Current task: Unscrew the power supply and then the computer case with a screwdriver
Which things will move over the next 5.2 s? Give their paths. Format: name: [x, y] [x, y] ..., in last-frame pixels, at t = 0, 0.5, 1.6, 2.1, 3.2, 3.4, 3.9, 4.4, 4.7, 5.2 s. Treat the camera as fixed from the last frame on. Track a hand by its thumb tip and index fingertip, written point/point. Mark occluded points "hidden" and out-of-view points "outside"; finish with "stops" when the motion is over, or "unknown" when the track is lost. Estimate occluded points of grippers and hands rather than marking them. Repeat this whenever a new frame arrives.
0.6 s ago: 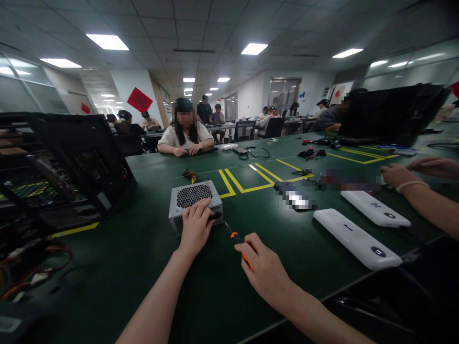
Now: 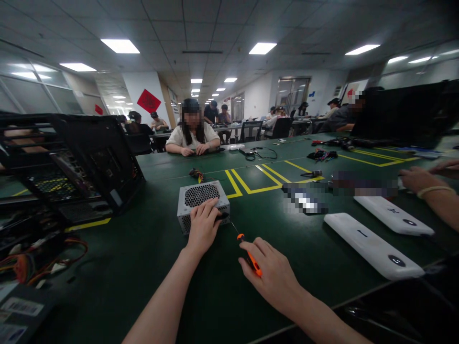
right hand: [246, 259]/[242, 248] [249, 259]/[241, 250] [245, 259]/[243, 245] [245, 261]/[241, 249] [255, 256]/[252, 248] [257, 255]/[252, 247] [251, 262]/[246, 246] [253, 263]/[249, 246] [256, 256]/[251, 245] [254, 256]/[249, 244]

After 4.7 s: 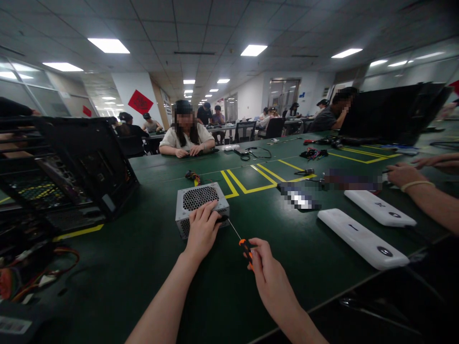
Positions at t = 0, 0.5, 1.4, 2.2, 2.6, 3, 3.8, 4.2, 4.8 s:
orange and black screwdriver: [245, 246] [246, 245] [246, 246] [252, 254] [251, 259] [245, 275] [246, 275] [246, 274] [242, 270]
left hand: [219, 222]/[221, 220] [219, 223]/[221, 219] [218, 223]/[221, 219] [212, 239]/[214, 235] [216, 244]/[216, 244] [207, 234]/[206, 227] [215, 238]/[218, 236] stops
right hand: [254, 255]/[249, 245] [253, 256]/[247, 244] [252, 256]/[246, 245] [259, 259]/[255, 252] [259, 264]/[255, 258] [256, 283]/[251, 276] [257, 288]/[250, 275] [255, 284]/[249, 274] [248, 282]/[245, 269]

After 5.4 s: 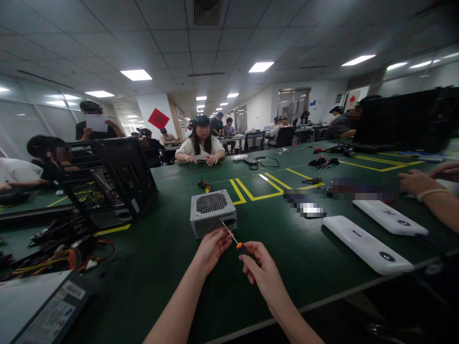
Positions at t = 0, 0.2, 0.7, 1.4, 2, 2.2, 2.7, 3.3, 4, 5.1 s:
orange and black screwdriver: [241, 247] [241, 251] [241, 254] [238, 251] [236, 249] [233, 251] [237, 250] [235, 253] [234, 256] [238, 256]
right hand: [244, 256]/[244, 251] [244, 259]/[245, 253] [243, 261]/[245, 255] [241, 258]/[242, 253] [237, 259]/[240, 250] [233, 259]/[237, 252] [237, 259]/[240, 253] [236, 264]/[238, 257] [235, 267]/[236, 263] [238, 266]/[239, 261]

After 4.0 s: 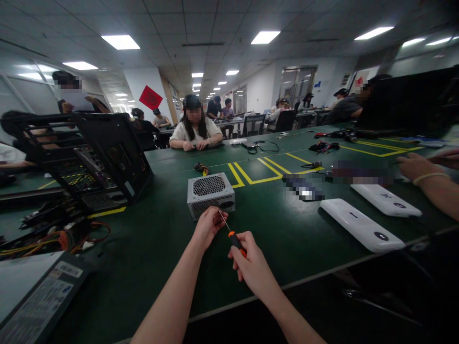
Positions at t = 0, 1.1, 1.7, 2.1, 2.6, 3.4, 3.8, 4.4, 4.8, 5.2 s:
right hand: [233, 245]/[234, 241] [237, 244]/[237, 240] [235, 239]/[237, 235] [234, 238]/[236, 233] [233, 236]/[235, 232] [236, 231]/[236, 233] [238, 232]/[234, 233] [233, 233]/[232, 236] stops

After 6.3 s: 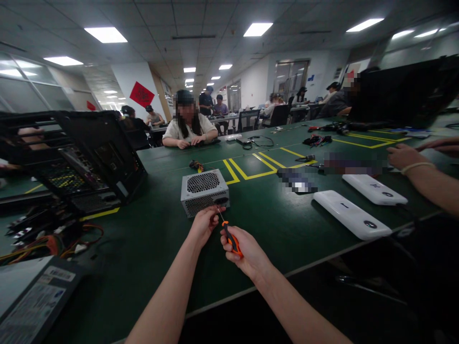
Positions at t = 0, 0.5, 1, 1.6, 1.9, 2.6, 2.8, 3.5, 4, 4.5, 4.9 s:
orange and black screwdriver: [227, 230] [228, 229] [230, 229] [228, 225] [228, 225] [227, 226] [228, 226] [232, 228] [235, 225] stops
left hand: [218, 211]/[222, 207] [209, 206]/[209, 192] stops
right hand: [228, 228]/[225, 232] [230, 227]/[231, 229] [230, 227]/[231, 229] [227, 229]/[230, 227] [228, 229]/[229, 228] [228, 232]/[229, 228] [228, 232]/[229, 227] [234, 235]/[233, 228] [237, 231]/[235, 225] [234, 231]/[232, 225] [235, 228]/[232, 223]

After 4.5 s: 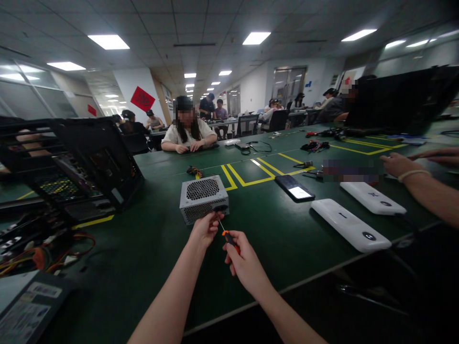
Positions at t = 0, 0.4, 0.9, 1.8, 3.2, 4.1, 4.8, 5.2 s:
right hand: [229, 243]/[227, 236] [230, 240]/[228, 234] [230, 245]/[221, 230] [227, 242]/[226, 237] [222, 240]/[223, 238] [227, 244]/[226, 234] [230, 254]/[222, 239] [221, 252]/[222, 237]

